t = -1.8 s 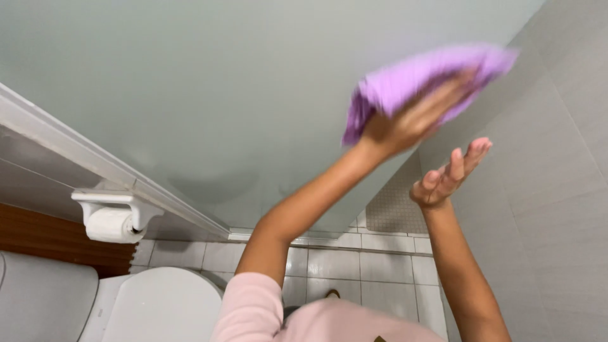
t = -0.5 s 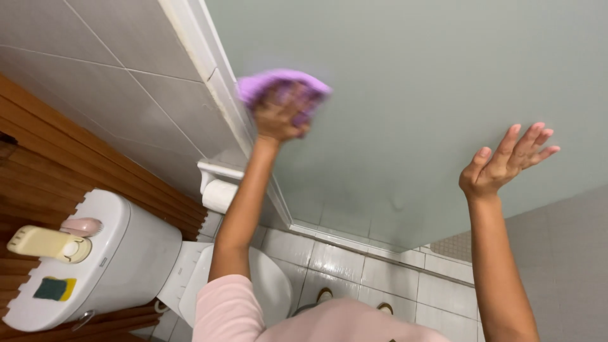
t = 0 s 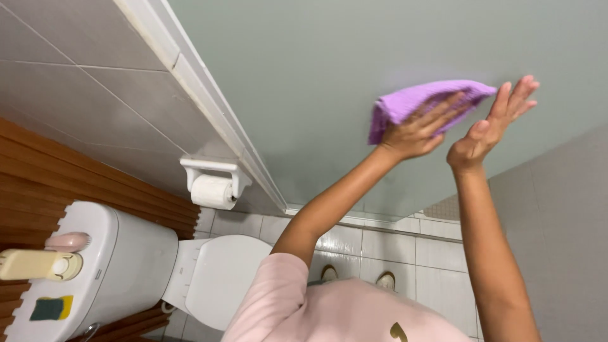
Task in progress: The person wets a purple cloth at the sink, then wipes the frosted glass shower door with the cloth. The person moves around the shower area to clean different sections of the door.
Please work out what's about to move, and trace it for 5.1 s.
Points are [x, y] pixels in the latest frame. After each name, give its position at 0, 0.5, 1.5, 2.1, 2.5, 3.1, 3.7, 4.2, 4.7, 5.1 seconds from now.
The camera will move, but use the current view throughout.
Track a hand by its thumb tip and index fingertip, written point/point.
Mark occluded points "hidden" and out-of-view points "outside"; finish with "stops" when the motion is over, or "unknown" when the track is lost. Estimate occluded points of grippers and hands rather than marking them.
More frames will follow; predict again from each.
purple cloth: [426, 106] [340, 119] [348, 79] [545, 130] [358, 127] [469, 158] [413, 105] [446, 39] [311, 134] [369, 138]
left hand: [438, 126]/[461, 107] [336, 131]/[331, 83] [259, 111]/[252, 86] [272, 108]/[258, 89] [292, 116]/[271, 96] [337, 135]/[323, 113] [326, 153]/[308, 131] [279, 167]/[258, 149] [324, 130]/[291, 116] [386, 148]/[391, 137]
right hand: [483, 123]/[508, 89] [329, 139]/[348, 84] [321, 88]/[346, 71] [531, 126]/[578, 121] [334, 142]/[328, 131] [449, 150]/[485, 147] [375, 121]/[381, 102] [362, 62]/[375, 27] [353, 155]/[348, 106] [442, 117]/[461, 83]

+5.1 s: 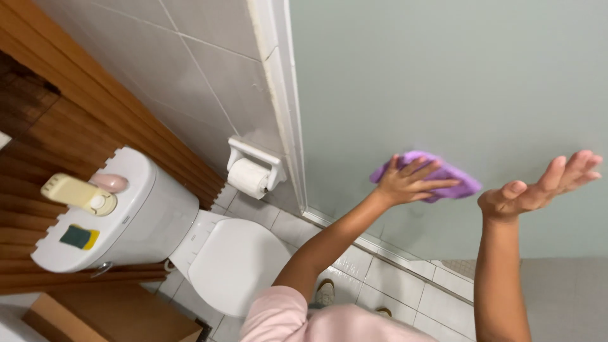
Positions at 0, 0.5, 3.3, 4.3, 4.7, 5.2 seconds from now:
purple cloth: [425, 176] [356, 44] [454, 200] [472, 125] [328, 131] [478, 226]
left hand: [439, 190]/[450, 182] [350, 26]/outside [478, 216]/[465, 194] [489, 140]/[464, 101] [320, 133]/[302, 123] [479, 224]/[515, 237]
right hand: [524, 184]/[562, 157] [519, 179]/[547, 151] outside [547, 237]/[581, 227] [537, 231]/[583, 217] [570, 245]/outside

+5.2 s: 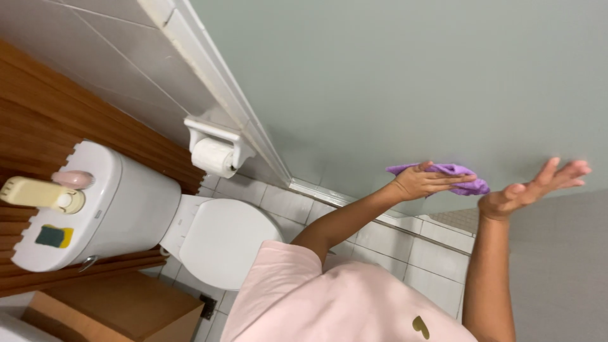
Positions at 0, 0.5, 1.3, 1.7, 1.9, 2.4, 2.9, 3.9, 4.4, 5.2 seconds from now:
purple cloth: [441, 178] [273, 85] [420, 149] [355, 138] [417, 119] [493, 182] outside [460, 109] [420, 102] [333, 85]
left hand: [442, 175]/[475, 184] [288, 97]/[254, 68] [427, 160]/[436, 145] [375, 149]/[362, 125] [444, 135]/[429, 109] [503, 189]/[527, 184] [552, 207]/[590, 180] [363, 162]/[367, 141] [442, 125]/[435, 92] [363, 103]/[330, 74]
right hand: [522, 186]/[560, 159] [527, 175]/[557, 185] [509, 175]/[558, 163] [506, 188]/[522, 166] [502, 202]/[529, 176] [487, 222]/[521, 214] [598, 167]/outside [405, 130]/[438, 90] [468, 186]/[489, 143] [468, 138]/[512, 130]

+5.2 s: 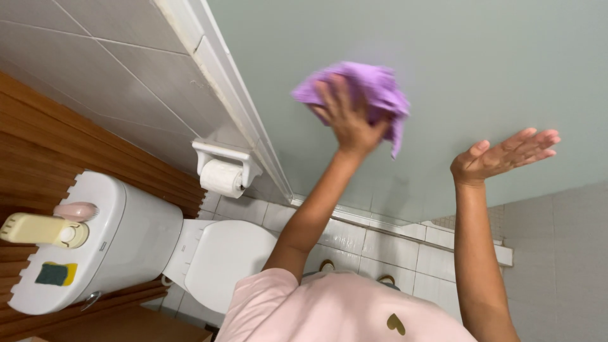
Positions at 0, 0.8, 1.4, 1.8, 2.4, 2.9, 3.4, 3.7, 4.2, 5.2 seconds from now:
purple cloth: [356, 98] [289, 110] [381, 124] [438, 179] [484, 192] [392, 104] [285, 140] [274, 107] [327, 145] [539, 127]
left hand: [386, 113]/[355, 87] [290, 109]/[256, 100] [392, 134]/[388, 119] [450, 185]/[472, 181] [483, 191]/[518, 193] [390, 108]/[362, 87] [278, 122]/[270, 116] [284, 102]/[268, 96] [361, 127]/[330, 118] [531, 134]/[560, 116]
right hand: [490, 140]/[535, 130] [486, 139]/[531, 128] [463, 150]/[499, 130] [495, 192]/[510, 173] [560, 201]/[605, 186] [514, 168]/[555, 154] [498, 152]/[535, 138] [499, 155]/[535, 143] [477, 155]/[511, 139] [511, 191]/[544, 170]

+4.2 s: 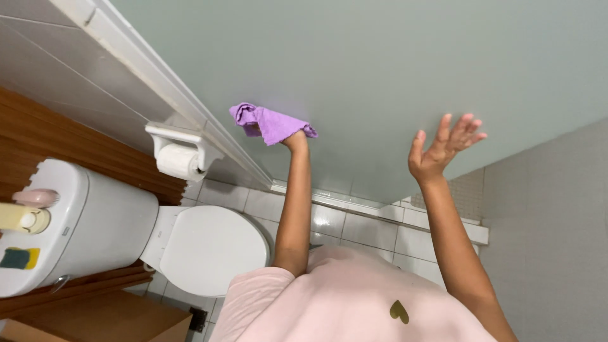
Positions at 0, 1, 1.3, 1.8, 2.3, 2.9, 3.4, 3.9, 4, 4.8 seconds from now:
purple cloth: [272, 123] [465, 96] [284, 85] [224, 104] [339, 116] [462, 135] [432, 168] [396, 125] [379, 138] [246, 126]
left hand: [305, 104]/[273, 96] [461, 104]/[479, 83] [285, 84]/[250, 69] [217, 102]/[202, 94] [347, 125]/[335, 103] [471, 147]/[505, 139] [431, 169]/[462, 170] [398, 134]/[411, 118] [381, 144]/[394, 133] [243, 126]/[227, 121]
right hand: [421, 129]/[449, 111] [447, 163]/[475, 140] [437, 146]/[464, 125] [398, 122]/[420, 104] [386, 150]/[401, 121] [447, 177]/[486, 156] [470, 179]/[500, 154] [435, 162]/[465, 139] [423, 159]/[453, 136] [394, 142]/[424, 130]

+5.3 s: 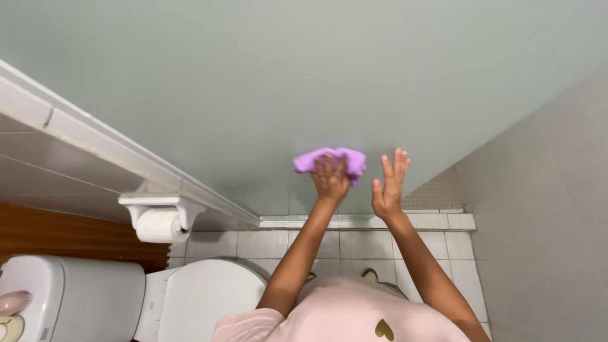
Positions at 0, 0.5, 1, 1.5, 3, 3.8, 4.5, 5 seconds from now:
purple cloth: [331, 163] [416, 151] [441, 140] [382, 166] [413, 154] [354, 113] [189, 129] [290, 137]
left hand: [344, 169]/[342, 156] [428, 162]/[443, 149] [412, 165]/[426, 144] [292, 182]/[297, 166] [272, 199]/[281, 191] [364, 138]/[376, 125] [210, 139]/[176, 110] [304, 148]/[299, 134]
right hand: [375, 178]/[384, 155] [430, 185]/[449, 162] [413, 166]/[440, 138] [372, 172]/[370, 172] [374, 162]/[390, 149] [413, 158]/[437, 123] [412, 126]/[456, 109] [396, 129]/[440, 110]

